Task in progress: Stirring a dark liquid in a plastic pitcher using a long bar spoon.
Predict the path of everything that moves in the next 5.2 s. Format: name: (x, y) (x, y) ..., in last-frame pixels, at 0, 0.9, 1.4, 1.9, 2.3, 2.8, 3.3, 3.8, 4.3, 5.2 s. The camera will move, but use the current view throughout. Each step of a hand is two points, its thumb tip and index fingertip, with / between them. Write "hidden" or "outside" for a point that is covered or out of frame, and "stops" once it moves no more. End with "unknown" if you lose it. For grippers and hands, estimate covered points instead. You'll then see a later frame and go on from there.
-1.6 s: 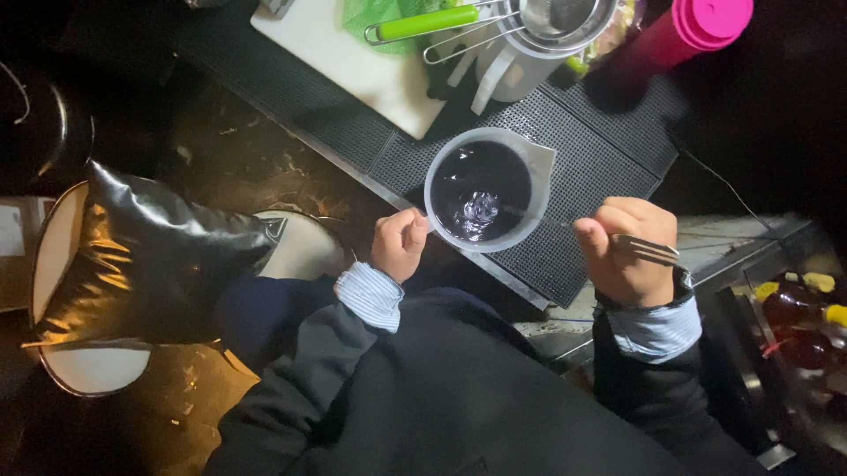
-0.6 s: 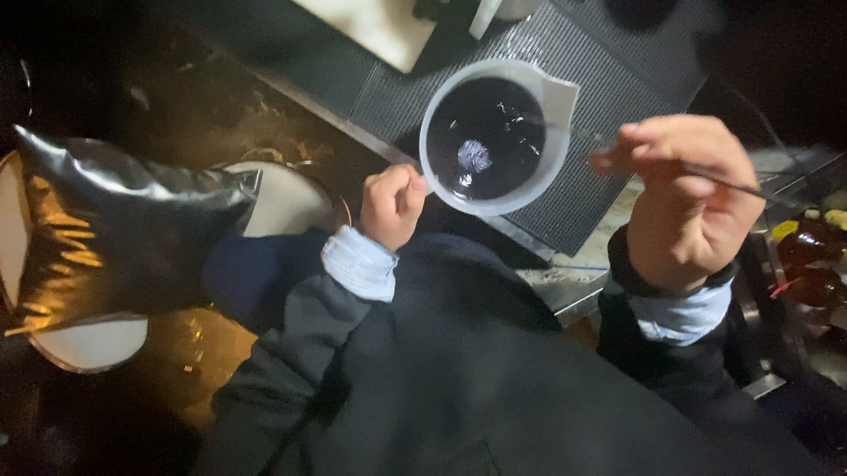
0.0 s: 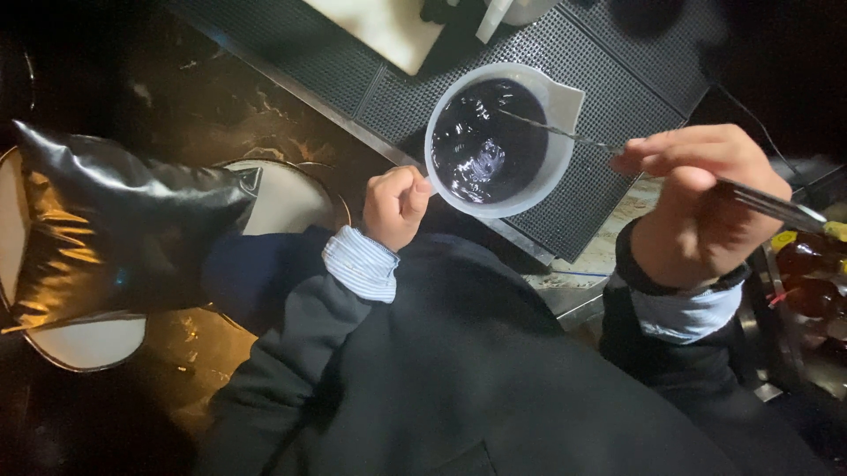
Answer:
long twisted metal bar spoon: (606, 147) (577, 185) (577, 168) (566, 162) (553, 186) (554, 184) (562, 167) (566, 177) (558, 174) (550, 193)
right hand: (695, 168)/(648, 165) (604, 208)/(592, 184) (599, 188)/(589, 167) (592, 193)/(583, 169) (578, 203)/(567, 186) (580, 209)/(570, 186) (588, 194)/(578, 170) (594, 207)/(583, 173) (575, 207)/(575, 182) (570, 213)/(564, 194)

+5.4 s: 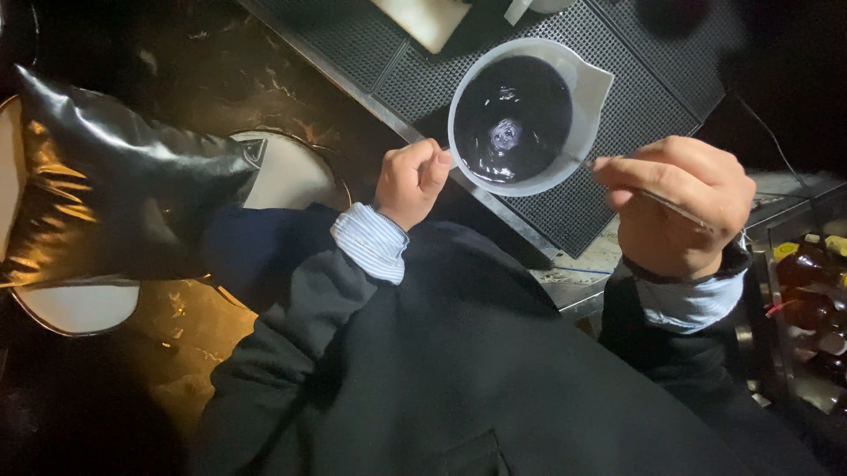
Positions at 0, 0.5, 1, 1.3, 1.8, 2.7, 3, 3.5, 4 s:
long twisted metal bar spoon: (586, 163) (588, 160) (592, 164) (600, 170) (604, 156) (600, 123) (601, 167) (600, 139) (615, 156)
right hand: (603, 190)/(599, 171) (604, 185)/(605, 169) (611, 199)/(605, 171) (625, 182)/(616, 172) (627, 197)/(622, 165) (741, 181)/(668, 146) (707, 201)/(627, 180) (683, 179)/(627, 150) (672, 175)/(641, 150)

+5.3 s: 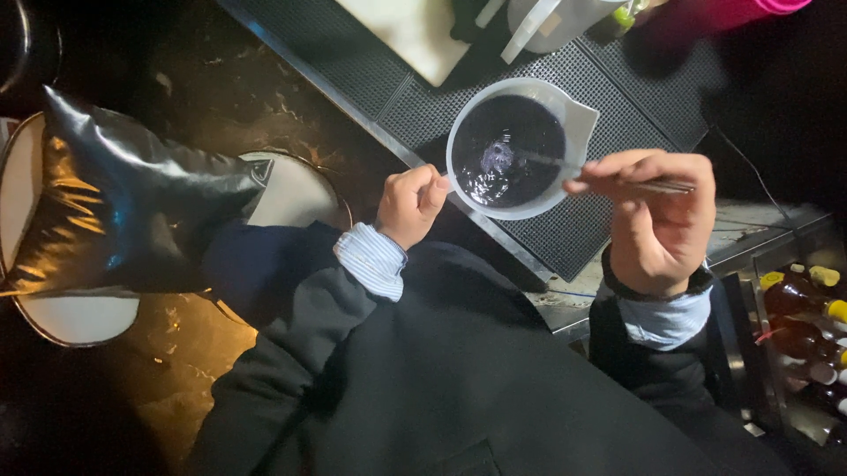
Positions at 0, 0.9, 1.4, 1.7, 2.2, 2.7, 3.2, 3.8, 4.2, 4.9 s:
long twisted metal bar spoon: (570, 165) (538, 156) (547, 177) (567, 164) (562, 187) (571, 181) (570, 175) (579, 163) (581, 175) (567, 183)
right hand: (628, 196)/(637, 177) (545, 167)/(542, 164) (558, 173)/(555, 182) (584, 175)/(585, 169) (583, 188)/(574, 186) (612, 190)/(598, 180) (596, 185)/(587, 174) (617, 173)/(607, 168) (602, 181)/(597, 172) (599, 193)/(588, 183)

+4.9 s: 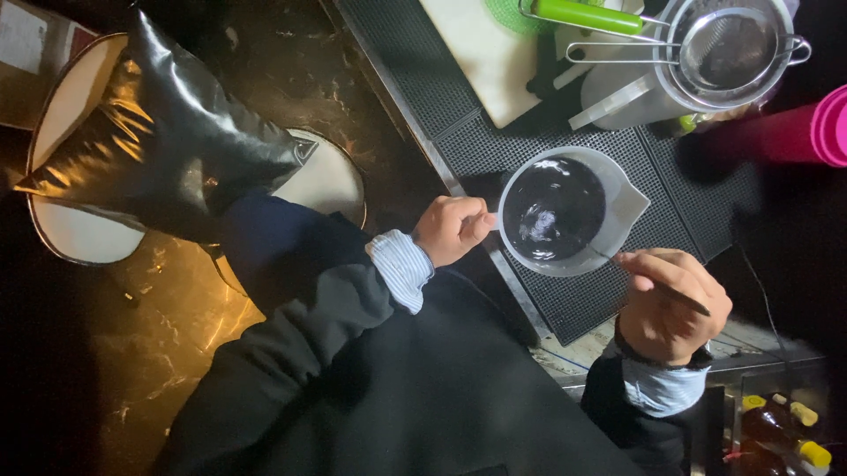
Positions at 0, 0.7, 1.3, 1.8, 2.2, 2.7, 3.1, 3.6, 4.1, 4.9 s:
long twisted metal bar spoon: (609, 258) (606, 240) (593, 241) (593, 238) (586, 251) (593, 249) (586, 257) (580, 256) (585, 252) (593, 256)
right hand: (639, 277)/(627, 263) (622, 254)/(621, 246) (595, 249)/(603, 244) (603, 250)/(600, 250) (600, 268)/(590, 256) (602, 266)/(596, 258) (602, 264)/(591, 259) (590, 263)/(586, 257) (597, 259)/(593, 253) (608, 260)/(604, 251)

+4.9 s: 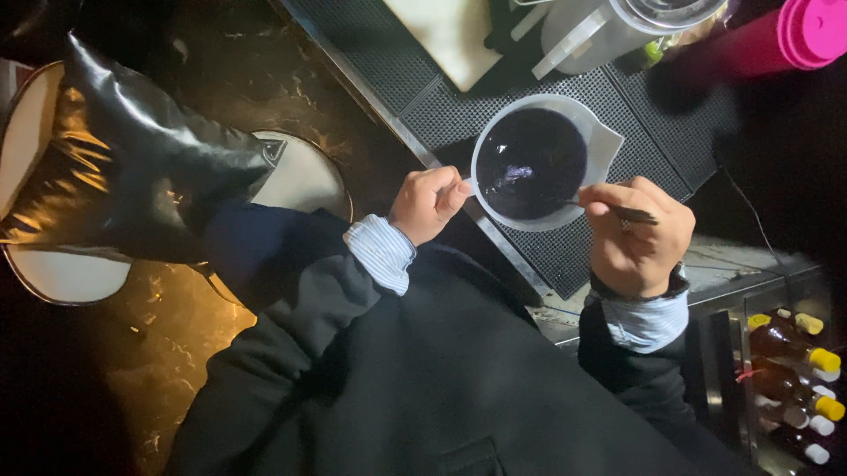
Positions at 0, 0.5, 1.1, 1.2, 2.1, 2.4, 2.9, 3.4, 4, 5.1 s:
long twisted metal bar spoon: (573, 201) (566, 191) (572, 199) (576, 183) (590, 178) (588, 177) (578, 177) (570, 196) (568, 193) (592, 205)
right hand: (589, 202)/(584, 194) (576, 195)/(569, 192) (585, 201)/(581, 196) (595, 201)/(591, 190) (610, 182)/(604, 179) (607, 181)/(599, 181) (591, 195)/(584, 181) (587, 199)/(579, 189) (585, 203)/(580, 191) (619, 209)/(608, 185)

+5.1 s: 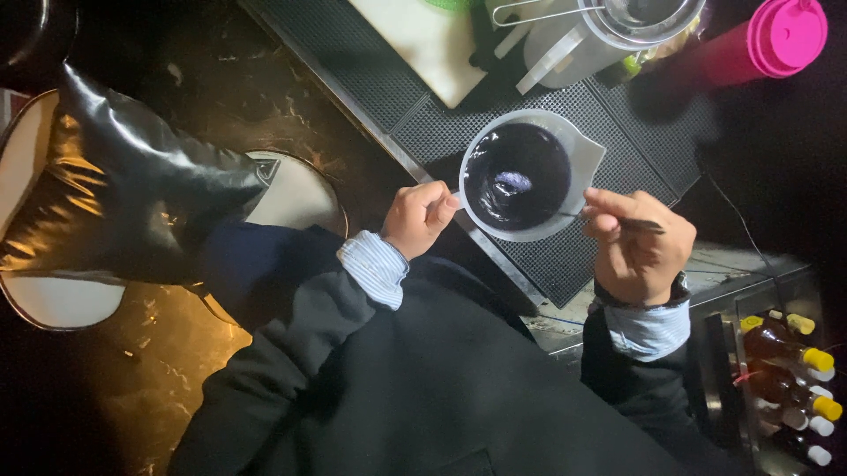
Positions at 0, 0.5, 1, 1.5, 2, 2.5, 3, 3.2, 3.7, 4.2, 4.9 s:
long twisted metal bar spoon: (577, 216) (573, 198) (563, 218) (564, 197) (573, 210) (564, 209) (566, 195) (568, 212) (565, 213) (568, 196) (574, 213)
right hand: (603, 219)/(592, 196) (582, 220)/(583, 202) (580, 222)/(571, 212) (571, 212)/(571, 206) (595, 215)/(586, 206) (569, 208)/(568, 205) (574, 221)/(573, 203) (586, 227)/(582, 214) (576, 222)/(573, 212) (576, 219)/(580, 202) (598, 216)/(592, 204)

